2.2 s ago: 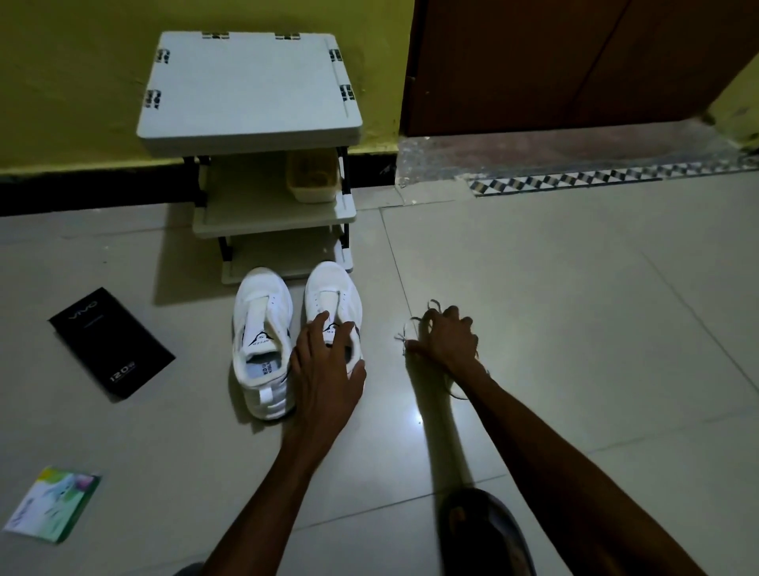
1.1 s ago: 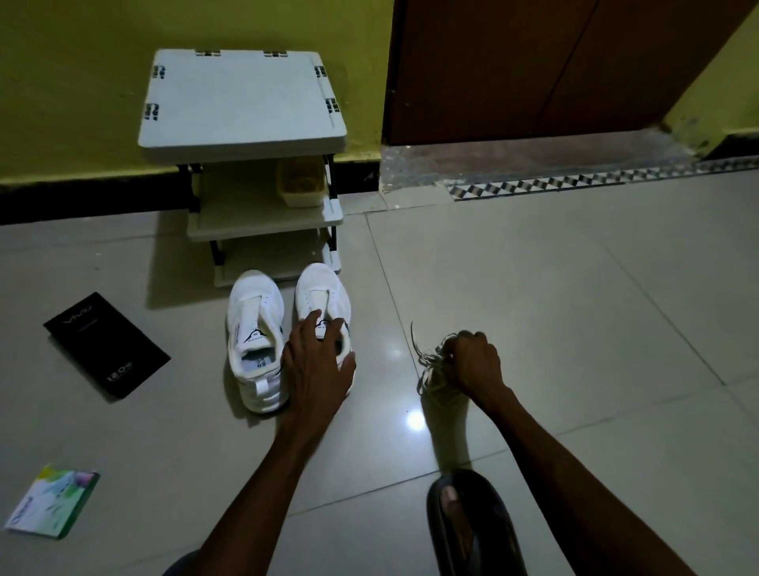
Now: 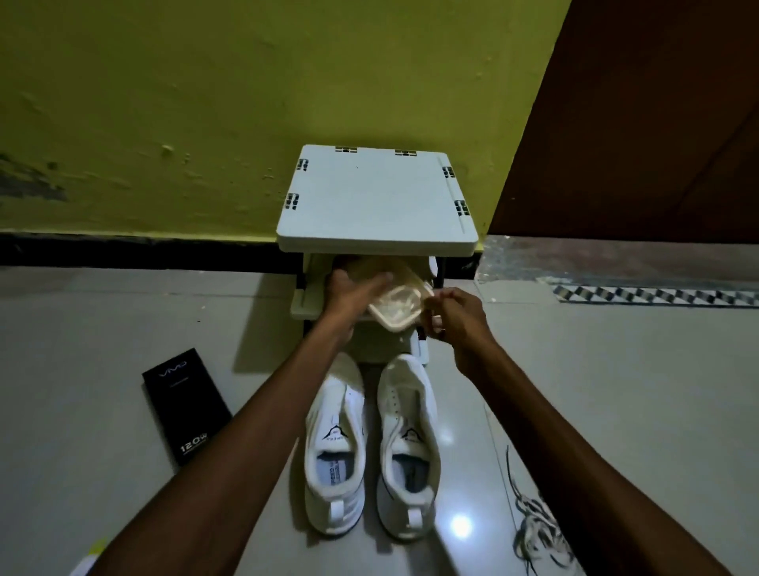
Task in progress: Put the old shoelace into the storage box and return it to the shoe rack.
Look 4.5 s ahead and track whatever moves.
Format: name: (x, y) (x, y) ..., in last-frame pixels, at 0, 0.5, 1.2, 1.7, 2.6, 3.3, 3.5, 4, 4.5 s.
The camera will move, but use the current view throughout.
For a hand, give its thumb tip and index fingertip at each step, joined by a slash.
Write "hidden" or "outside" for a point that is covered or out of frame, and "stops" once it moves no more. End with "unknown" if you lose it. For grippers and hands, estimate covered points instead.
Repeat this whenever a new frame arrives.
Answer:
small white plastic box: (395, 299) (441, 466) (457, 497) (470, 527) (476, 547) (427, 546) (416, 553) outside (440, 552)
translucent beige box lid: (395, 295) (438, 456) (448, 470) (458, 489) (459, 494) outside outside outside outside
white shoelace: hidden (446, 478) (472, 519) (485, 550) outside outside outside outside outside
white shoelace: hidden (446, 478) (472, 519) (485, 550) outside outside outside outside outside
left hand: (388, 277)/(364, 271) (426, 427)/(431, 434) (420, 479)/(420, 460) (438, 456)/(446, 479) (476, 507)/(501, 526) (417, 520)/(439, 517) (406, 524)/(428, 520) (425, 551)/(466, 572) (421, 525)/(450, 528)
right hand: (429, 305)/(424, 301) (465, 444)/(479, 427) (506, 512)/(513, 489) (516, 518)/(527, 496) (505, 523)/(529, 515) outside outside outside/(426, 547) outside/(476, 568)

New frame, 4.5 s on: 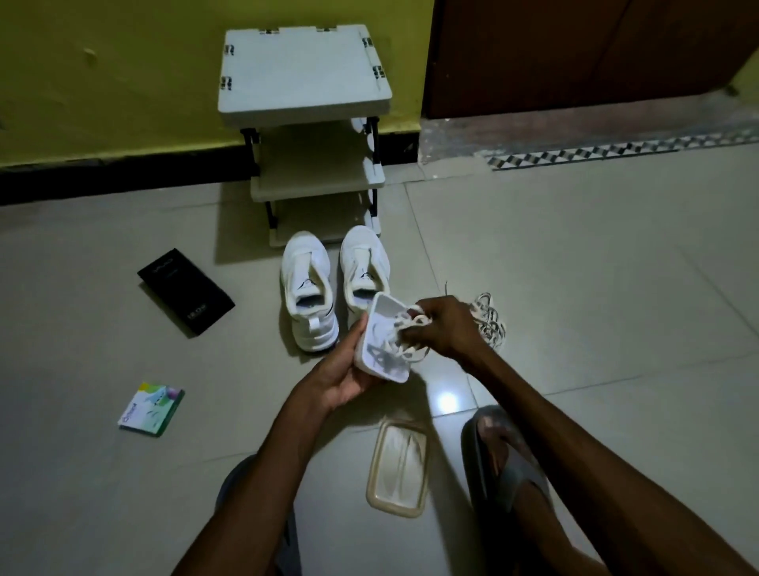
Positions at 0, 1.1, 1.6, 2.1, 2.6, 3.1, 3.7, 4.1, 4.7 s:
worn off-white shoelace bundle: (486, 322) (486, 322) (486, 322) (470, 346) (452, 267) (389, 303) (359, 289) (379, 298) (384, 299)
small white plastic box: (388, 337) (387, 270) (405, 314) (412, 315) (395, 292) (395, 305) (368, 294) (387, 300) (386, 303)
white shoelace: (409, 334) (433, 244) stops
white shoelace: (409, 334) (433, 244) stops
left hand: (370, 317)/(394, 323) (369, 251)/(385, 254) (388, 293)/(406, 296) (394, 297)/(407, 298) (373, 273)/(394, 277) (376, 294)/(405, 294) (353, 285)/(379, 283) (369, 290)/(397, 285) (364, 291)/(392, 290)
right hand: (403, 342)/(408, 332) (448, 274)/(449, 258) (468, 340)/(469, 297) (471, 351)/(478, 343) (440, 265)/(433, 264) (402, 299)/(397, 302) (383, 337)/(372, 313) (387, 298)/(392, 296) (403, 269)/(391, 265)

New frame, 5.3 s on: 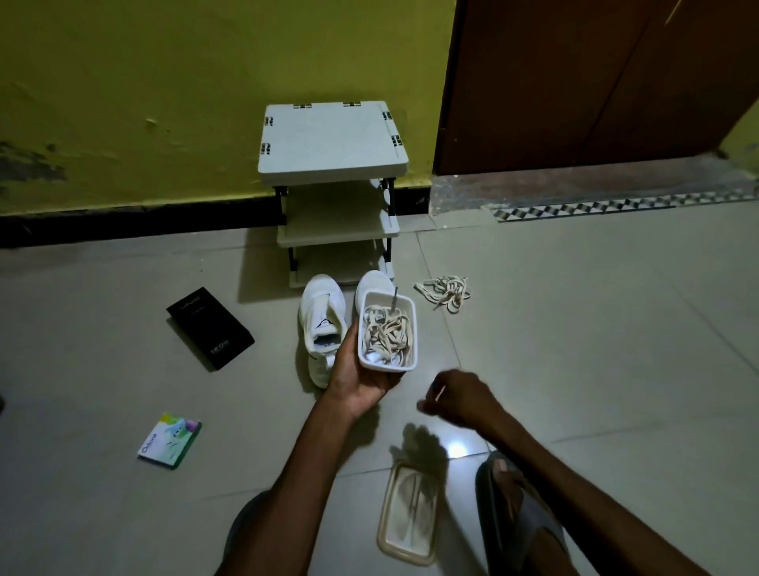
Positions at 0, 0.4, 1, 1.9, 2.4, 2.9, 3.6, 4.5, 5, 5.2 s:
worn off-white shoelace bundle: (387, 334) (381, 336) (387, 337) (421, 371) (414, 360) (413, 337) (411, 337) (388, 239) hidden hidden
small white plastic box: (388, 331) (381, 333) (387, 336) (423, 365) (416, 361) (415, 338) (411, 338) (390, 241) (367, 207) (369, 202)
translucent beige box lid: (410, 513) (408, 509) (473, 358) (439, 348) (417, 356) (416, 335) (411, 336) (390, 238) (367, 202) (369, 196)
left hand: (369, 321)/(394, 322) (363, 322)/(387, 323) (373, 321)/(397, 326) (418, 336)/(440, 355) (410, 328)/(437, 340) (397, 301)/(405, 316) (375, 289)/(395, 323) (348, 237)/(345, 231) (334, 248)/(341, 244) (328, 254)/(333, 251)
right hand: (416, 404)/(431, 399) (422, 525)/(418, 445) (477, 320)/(464, 319) (464, 314)/(455, 332) (434, 318)/(436, 321) (431, 300)/(436, 344) (449, 288)/(430, 326) (414, 256)/(414, 258) (376, 216)/(378, 218) (381, 216)/(381, 217)

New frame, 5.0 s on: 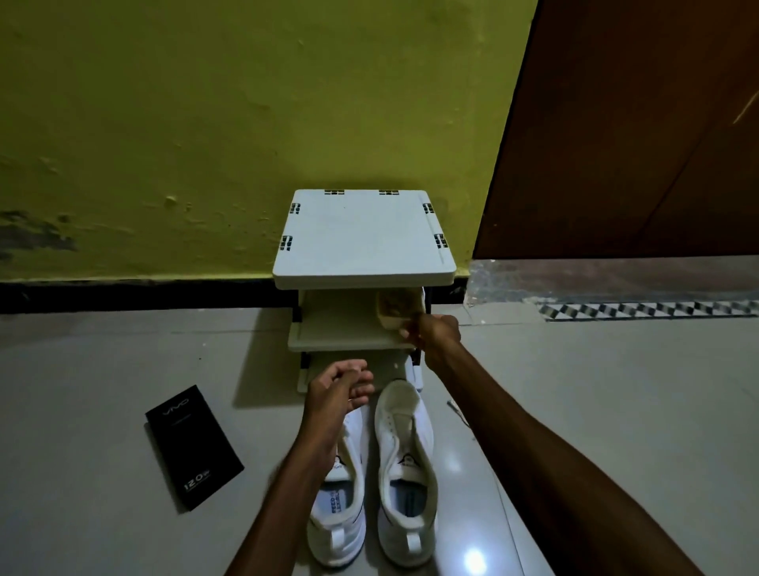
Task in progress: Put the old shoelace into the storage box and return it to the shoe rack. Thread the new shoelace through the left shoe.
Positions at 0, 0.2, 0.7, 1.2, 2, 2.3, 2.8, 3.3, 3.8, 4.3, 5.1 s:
white shoelace: (488, 418) (488, 418) (488, 418) (488, 418) (488, 418) (491, 415) (503, 423) (526, 433) (561, 408) (520, 452) (527, 479)
white left sneaker: (338, 487) (338, 487) (331, 479) outside (330, 574) stops
left hand: (355, 371)/(365, 366) (347, 377)/(354, 372) (313, 469)/(322, 445) outside/(318, 553) (464, 449)/(477, 450) (486, 433)/(480, 431) (491, 410)/(492, 415) (516, 377)/(520, 388) (539, 370)/(543, 364) (527, 429)/(522, 425) (503, 438)/(514, 404)
right hand: (409, 323)/(411, 324) (415, 322)/(414, 322) (348, 464)/(345, 448) outside (519, 475)/(509, 469) (512, 430)/(504, 423) (501, 413)/(495, 409) (536, 401)/(538, 418) (597, 431)/(595, 449) (556, 443)/(535, 451) (560, 477)/(565, 504)

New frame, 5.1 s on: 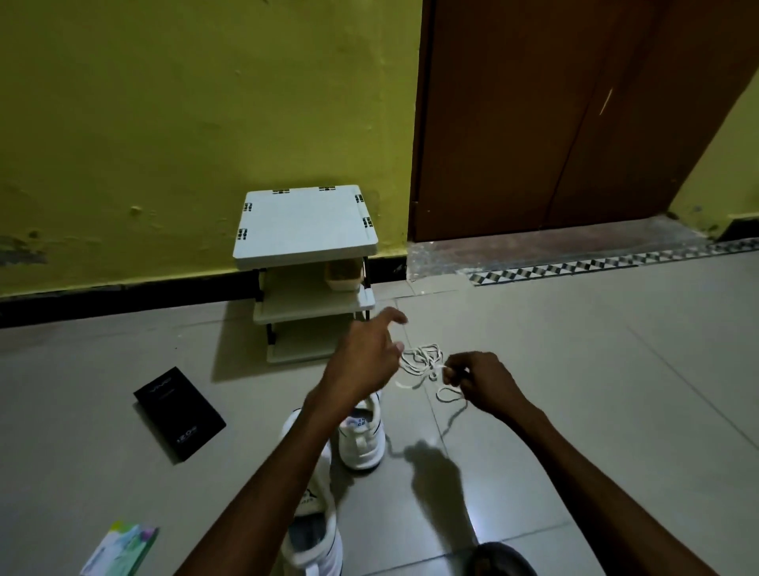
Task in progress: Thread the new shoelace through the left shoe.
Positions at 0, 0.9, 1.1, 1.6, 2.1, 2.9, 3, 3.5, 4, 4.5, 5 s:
white shoelace: (427, 374) (409, 329) (405, 336) (398, 415) (377, 381) (390, 401) (395, 407) (397, 414) (391, 413) (387, 382) (384, 413)
left hand: (400, 341)/(407, 319) (362, 278)/(377, 282) (379, 306)/(391, 308) (398, 385)/(397, 390) (342, 359)/(349, 365) (381, 367)/(386, 360) (388, 368)/(389, 357) (389, 367)/(397, 367) (382, 351)/(385, 358) (299, 314)/(313, 313) (343, 348)/(351, 356)
right hand: (454, 374)/(454, 388) (486, 446)/(480, 459) (478, 451)/(471, 465) (413, 392)/(408, 407) (416, 405)/(419, 420) (394, 369)/(394, 364) (389, 375)/(390, 367) (402, 373)/(406, 361) (385, 359)/(387, 378) (448, 435)/(443, 440) (457, 421)/(445, 418)

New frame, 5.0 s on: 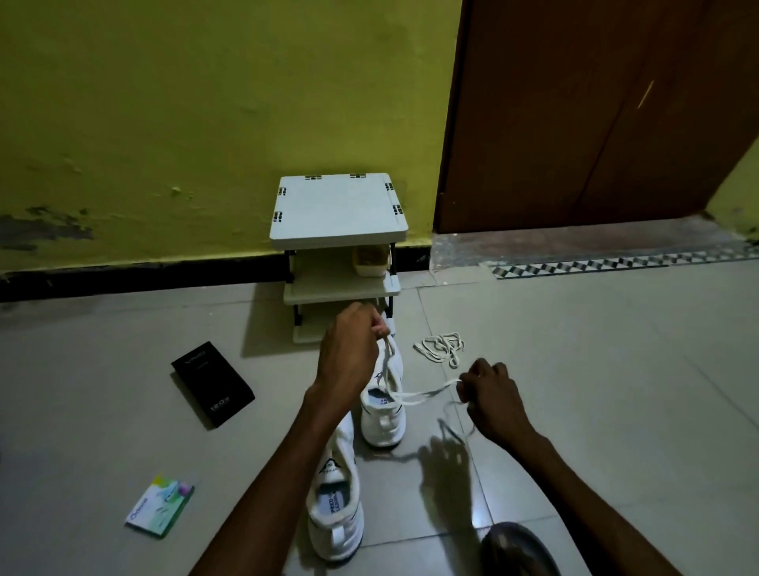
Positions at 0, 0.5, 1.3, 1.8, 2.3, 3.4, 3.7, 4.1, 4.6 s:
white shoelace: (409, 392) (427, 405) (424, 403) (422, 372) (416, 373) (436, 465) (428, 461) stops
white left sneaker: (333, 477) (333, 477) (333, 477) (333, 477) (333, 477) (326, 468) stops
left hand: (375, 326)/(382, 335) (425, 379)/(422, 384) (422, 381)/(425, 388) (403, 359)/(414, 346) (388, 349)/(397, 356) (327, 446)/(311, 428) (309, 444)/(310, 429) stops
right hand: (479, 404)/(467, 401) (447, 392)/(442, 392) (446, 391)/(440, 386) (467, 391)/(459, 400) (502, 445)/(488, 449) (341, 420)/(341, 423) (326, 426)/(329, 430) (323, 426)/(332, 427) (323, 426)/(323, 430)

